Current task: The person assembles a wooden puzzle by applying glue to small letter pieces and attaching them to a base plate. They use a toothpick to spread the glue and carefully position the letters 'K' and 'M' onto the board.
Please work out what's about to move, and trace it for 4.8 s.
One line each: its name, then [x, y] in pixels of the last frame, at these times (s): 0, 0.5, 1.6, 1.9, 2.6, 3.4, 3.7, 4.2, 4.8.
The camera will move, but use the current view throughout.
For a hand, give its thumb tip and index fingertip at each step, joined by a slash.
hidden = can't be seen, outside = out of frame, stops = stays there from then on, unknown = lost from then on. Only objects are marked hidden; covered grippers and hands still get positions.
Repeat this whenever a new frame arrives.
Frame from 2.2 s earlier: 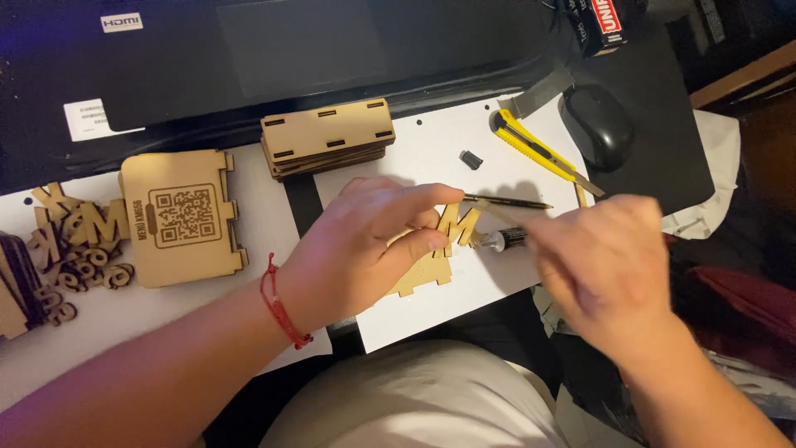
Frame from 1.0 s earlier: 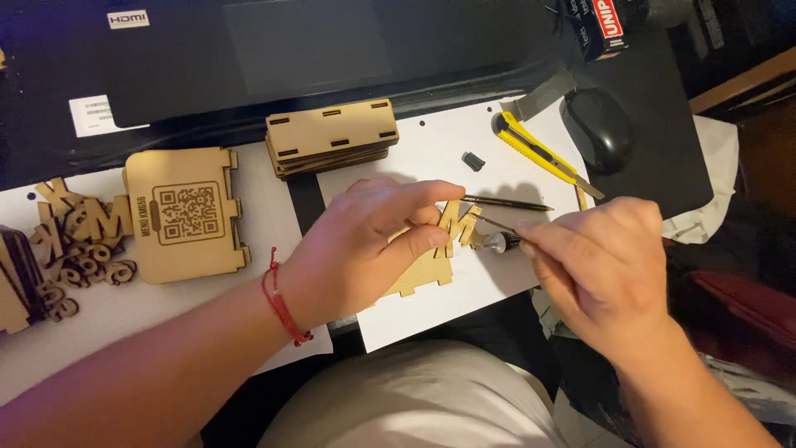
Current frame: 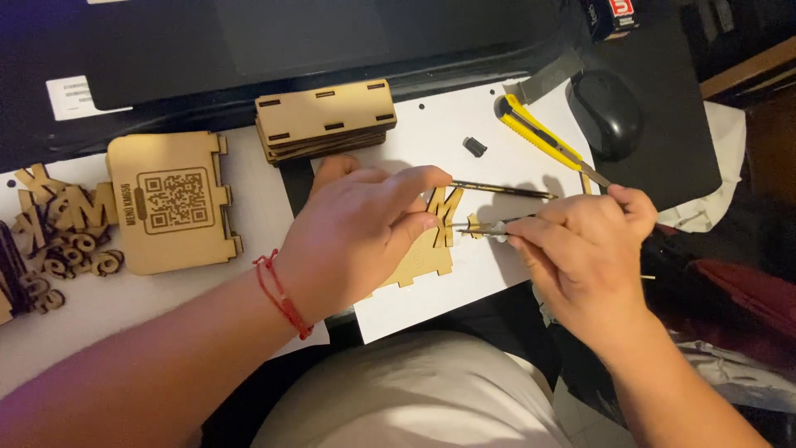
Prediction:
wooden letter M: [445, 214] [445, 218] [446, 217] [453, 218] [455, 210] [469, 218] stops
thin wooden glue stick: [485, 231] [476, 229] [477, 252] [507, 245] [574, 210] [495, 235] [494, 234] [497, 226] [488, 228]
left hand: [429, 219]/[442, 188] [434, 228]/[441, 194] [435, 230]/[442, 191] [442, 227]/[449, 199] [441, 225]/[453, 186] [458, 240]/[464, 195] [458, 241]/[465, 199] [452, 244]/[468, 200] [457, 242]/[461, 202]
right hand: [517, 232]/[514, 232] [516, 230]/[498, 228] [501, 265]/[495, 257] [536, 253]/[522, 251] [596, 244]/[583, 213] [527, 255]/[503, 242] [526, 252]/[506, 239] [537, 250]/[515, 231] [528, 259]/[509, 234]

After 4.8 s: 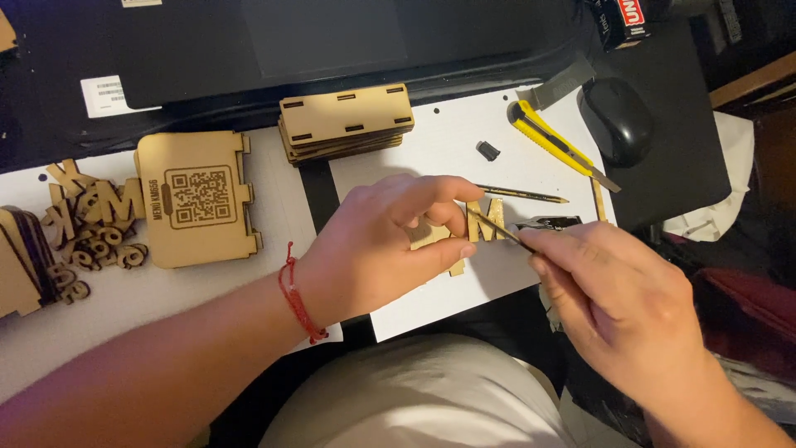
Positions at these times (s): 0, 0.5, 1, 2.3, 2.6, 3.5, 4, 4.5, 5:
thin wooden glue stick: [502, 230] [503, 227] [510, 227] [496, 241] [504, 223] [520, 251] [502, 238] [512, 226] [538, 255]
right hand: [541, 261]/[523, 236] [546, 252]/[526, 228] [547, 251]/[530, 232] [528, 269]/[511, 242] [549, 250]/[531, 231] [551, 264]/[528, 250] [535, 271]/[523, 252] [546, 254]/[536, 237] [572, 271]/[558, 256]

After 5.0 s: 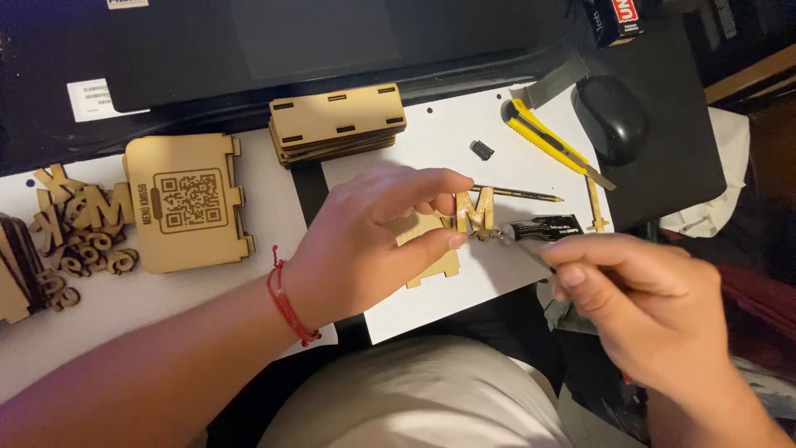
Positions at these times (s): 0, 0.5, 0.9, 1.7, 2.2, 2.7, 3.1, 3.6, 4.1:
thin wooden glue stick: [532, 255] [513, 248] [508, 231] [513, 246] [518, 235] [501, 247] [503, 241] [507, 228] [502, 230]
left hand: [458, 235]/[463, 193] [456, 234]/[467, 186] [455, 236]/[473, 189] [453, 237]/[478, 190] [455, 240]/[477, 196] [456, 241]/[477, 197] [457, 241]/[477, 195] [457, 244]/[475, 208] [460, 243]/[477, 207]
right hand: [566, 271]/[552, 256] [550, 270]/[529, 253] [559, 255]/[538, 240] [581, 262]/[548, 250] [575, 254]/[556, 236] [546, 270]/[528, 248] [553, 262]/[532, 244] [562, 250]/[539, 232] [559, 246]/[533, 229]

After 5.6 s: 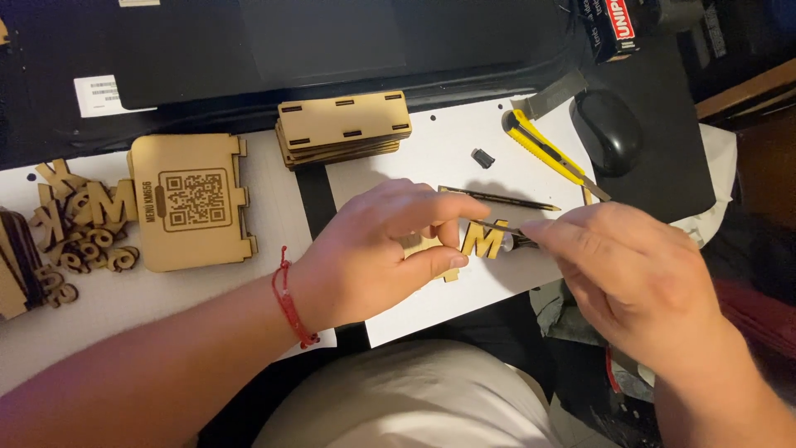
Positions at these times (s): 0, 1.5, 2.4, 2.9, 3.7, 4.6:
wooden letter M: [484, 239] [485, 229] [406, 235] hidden hidden [415, 230]
thin wooden glue stick: [504, 228] [554, 255] [601, 283] [594, 296] [578, 293] [464, 230]
left hand: [462, 254]/[483, 218] [463, 251]/[475, 215] [386, 250]/[370, 250] [402, 242]/[385, 247] [419, 255]/[425, 224] [405, 280]/[401, 212]
right hand: [566, 236]/[536, 228] [602, 266]/[582, 261] [628, 294]/[616, 283] [619, 300]/[611, 290] [604, 300]/[595, 290] [481, 239]/[457, 229]

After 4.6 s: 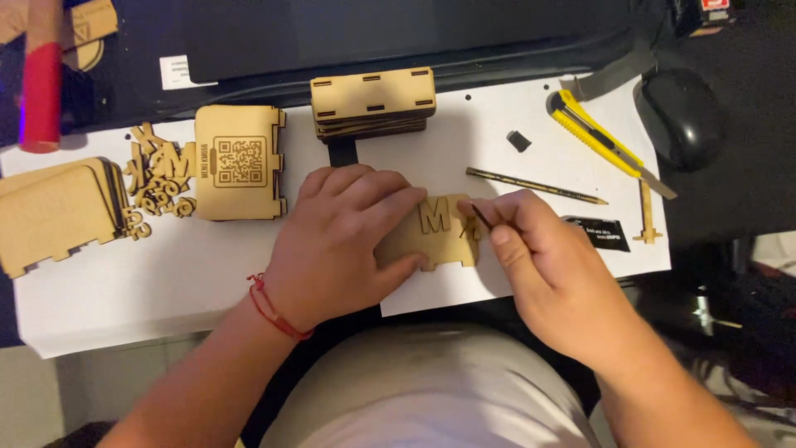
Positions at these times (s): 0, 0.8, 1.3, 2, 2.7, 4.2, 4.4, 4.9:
thin wooden glue stick: [483, 219] [472, 219] [470, 223] [469, 225] [465, 227] [463, 229] [471, 226] [511, 239]
left hand: [421, 263]/[421, 196] [416, 260]/[407, 202] [416, 258]/[407, 204] [399, 239]/[391, 224] [405, 234]/[395, 228] [406, 235]/[397, 225] [417, 254]/[412, 214] [428, 278]/[421, 222]
right hand: [497, 229]/[478, 218] [486, 231]/[481, 242] [488, 233]/[480, 243] [485, 234]/[480, 243] [478, 235]/[468, 232] [477, 236]/[472, 242] [487, 233]/[478, 234] [515, 240]/[509, 238]

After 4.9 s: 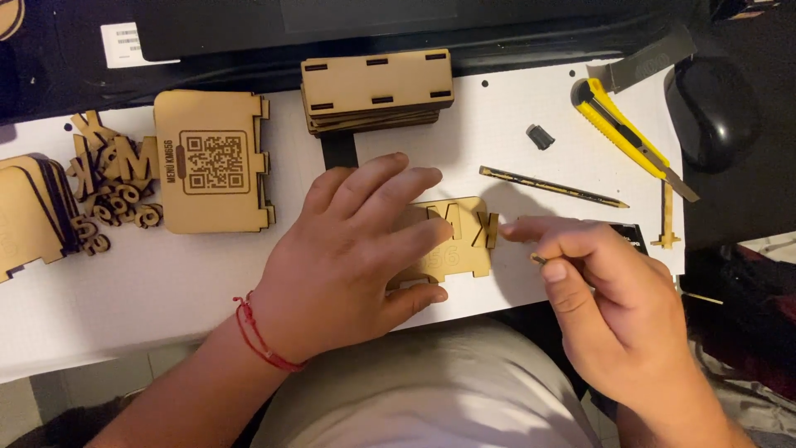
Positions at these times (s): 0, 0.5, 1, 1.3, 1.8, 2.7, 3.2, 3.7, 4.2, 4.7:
thin wooden glue stick: [542, 260] [548, 266] [557, 268] [649, 262] [623, 290] [684, 246] [670, 281] [655, 251] [605, 214] [596, 239]
wooden letter K: [485, 230] [485, 230] [485, 230] [485, 230] [485, 233] [666, 277] [658, 272] [578, 221] [561, 209] [558, 206]
left hand: [443, 296]/[438, 236] [438, 291]/[435, 236] [437, 289]/[438, 235] [436, 270]/[436, 233] [478, 248]/[478, 225] [655, 321]/[710, 280] [652, 314]/[690, 275] [548, 239]/[585, 213] [530, 222]/[571, 185] [532, 220]/[553, 171]
right hand: [549, 262]/[538, 257] [555, 269]/[545, 264] [564, 272]/[552, 263] [657, 264]/[639, 267] [639, 300]/[627, 295] [700, 293]/[702, 275] [685, 331]/[681, 306] [702, 284]/[693, 267] [649, 246]/[642, 238] [649, 259]/[632, 250]

